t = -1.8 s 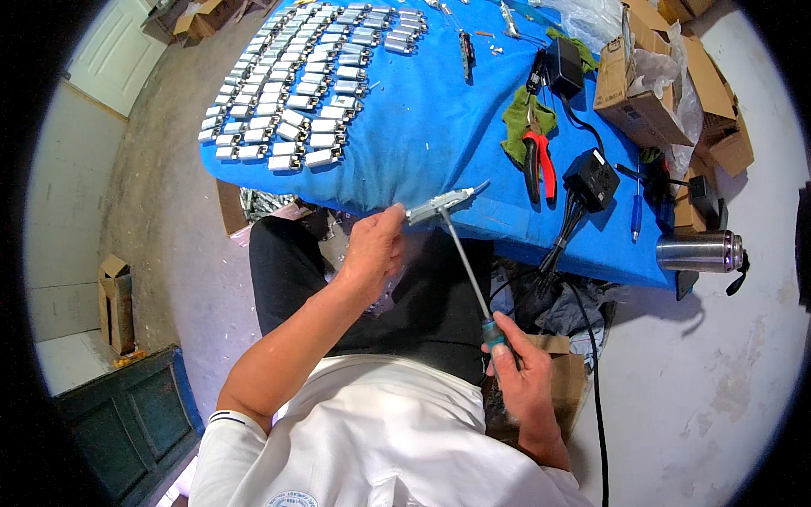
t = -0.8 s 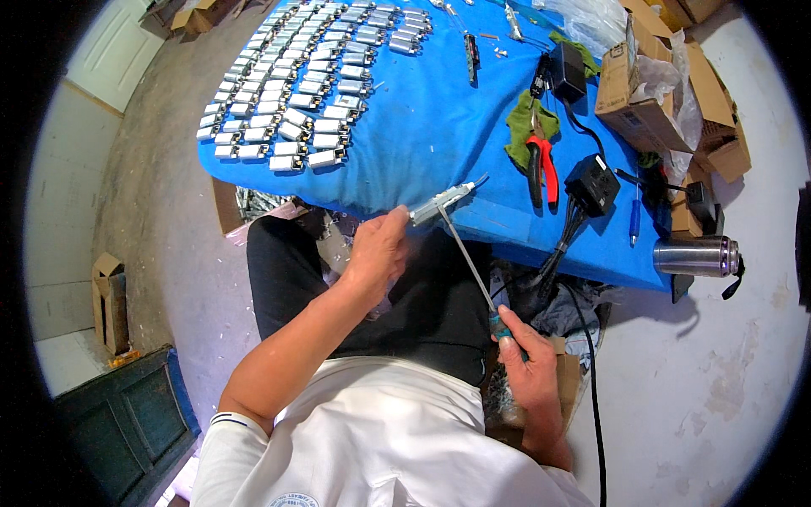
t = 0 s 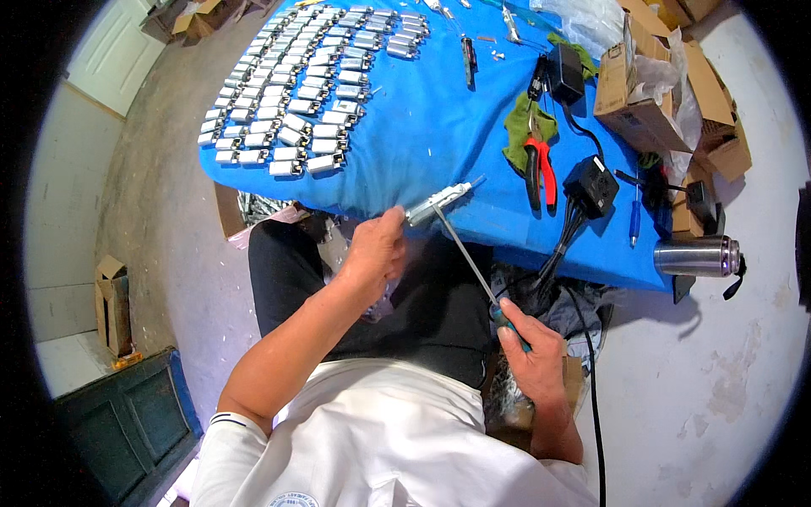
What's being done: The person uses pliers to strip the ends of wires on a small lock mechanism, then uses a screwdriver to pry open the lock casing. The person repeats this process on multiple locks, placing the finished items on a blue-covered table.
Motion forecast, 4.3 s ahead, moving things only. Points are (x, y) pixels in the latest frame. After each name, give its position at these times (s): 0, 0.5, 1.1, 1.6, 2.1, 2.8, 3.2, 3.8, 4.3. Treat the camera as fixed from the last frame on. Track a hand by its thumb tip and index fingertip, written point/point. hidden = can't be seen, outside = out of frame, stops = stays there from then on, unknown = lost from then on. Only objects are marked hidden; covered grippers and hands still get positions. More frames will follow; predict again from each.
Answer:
teal-handled screwdriver: (488, 290) (490, 292) (477, 302) (490, 296) (489, 291) stops

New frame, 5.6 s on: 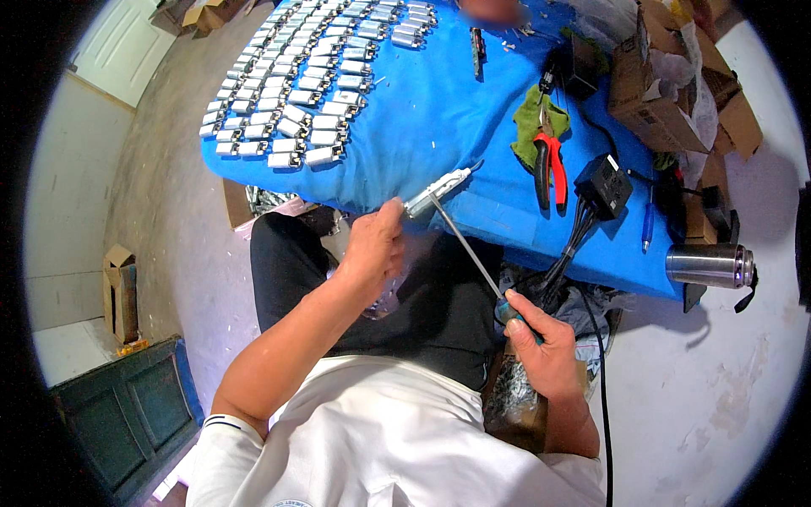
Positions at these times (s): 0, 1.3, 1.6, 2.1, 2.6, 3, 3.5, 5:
teal-handled screwdriver: (490, 283) (489, 281) (485, 281) (499, 291) (552, 269) (490, 197) (462, 229) (450, 224)
white lock mechanism with metal tip: (436, 191) (437, 193) (432, 192) (447, 204) (433, 204) (435, 216) (428, 246) (416, 248)
left hand: (398, 198)/(382, 233) (398, 200)/(387, 231) (395, 200)/(385, 231) (405, 202)/(386, 231) (395, 200)/(379, 228) (399, 213)/(389, 249) (417, 284)/(415, 319) (376, 256)/(408, 305)
right hand: (511, 326)/(510, 297) (505, 323)/(508, 289) (514, 313)/(499, 292) (533, 321)/(516, 306) (522, 316)/(537, 302) (440, 218)/(451, 222) (436, 262)/(423, 241) (419, 261)/(416, 248)

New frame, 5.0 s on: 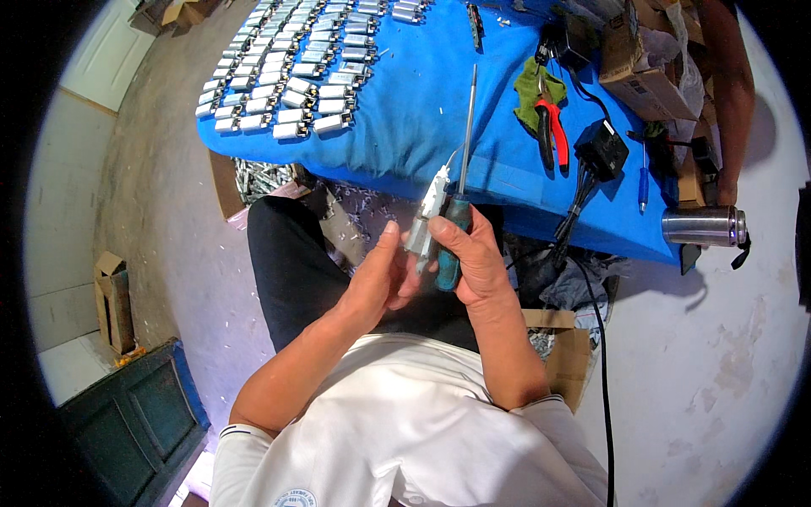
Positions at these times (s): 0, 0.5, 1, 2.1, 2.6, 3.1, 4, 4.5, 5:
teal-handled screwdriver: (463, 184) (422, 188) (456, 205) (505, 239) (509, 224) (457, 284) (484, 369) (513, 288) (480, 221)
white lock mechanism with metal tip: (430, 210) (400, 226) (390, 221) (389, 225) (394, 246) (369, 246) (430, 263) (420, 292) (418, 295)
gray plastic casing piece: (424, 247) (424, 264) (411, 248) (416, 254) (419, 224) (462, 262) hidden hidden hidden
left hand: (389, 222)/(423, 271) (396, 214)/(425, 229) (390, 204)/(414, 247) (412, 238)/(412, 252) (415, 265)/(423, 270) (366, 248)/(386, 258) (434, 275)/(440, 286) (432, 306)/(432, 316) (425, 328)/(421, 339)
right hand: (436, 221)/(429, 211) (410, 240)/(411, 220) (424, 266)/(426, 239) (429, 270)/(435, 258) (460, 253)/(460, 242) (461, 308)/(477, 295) (481, 391)/(489, 383) (464, 319)/(470, 311) (435, 264)/(440, 246)

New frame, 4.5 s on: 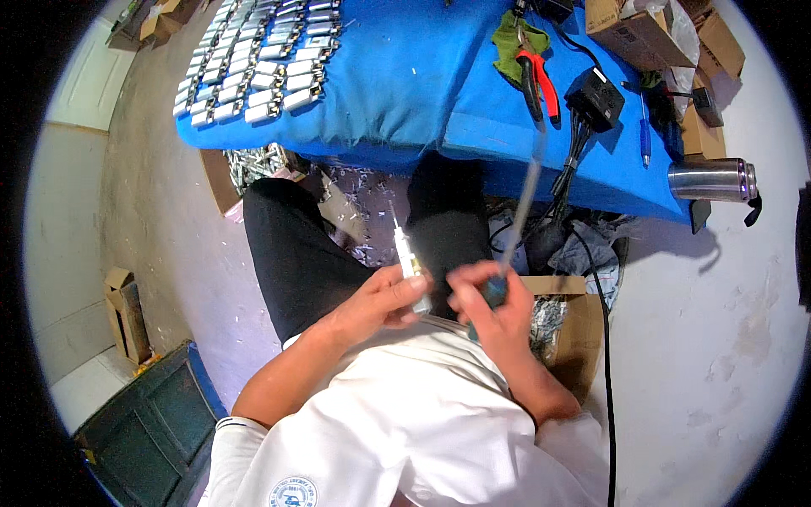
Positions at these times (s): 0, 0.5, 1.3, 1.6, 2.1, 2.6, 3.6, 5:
teal-handled screwdriver: (509, 251) (461, 178) (482, 35) (470, 37) stops
white lock mechanism with metal tip: (409, 262) (403, 265) (381, 234) (386, 233) (400, 261) (406, 264) (406, 266) (418, 262)
left hand: (422, 277)/(426, 288) (412, 300)/(413, 312) (397, 260)/(383, 284) (399, 258)/(388, 281) (412, 278)/(398, 280) (411, 279)/(398, 273) (409, 280)/(387, 274) (423, 271)/(396, 273)
right hand: (460, 288)/(466, 280) (417, 230)/(422, 209) (480, 61)/(504, 39) (451, 125)/(465, 93) (431, 260)/(423, 240) (433, 272)/(426, 243) (427, 272)/(429, 254) (440, 267)/(438, 250)

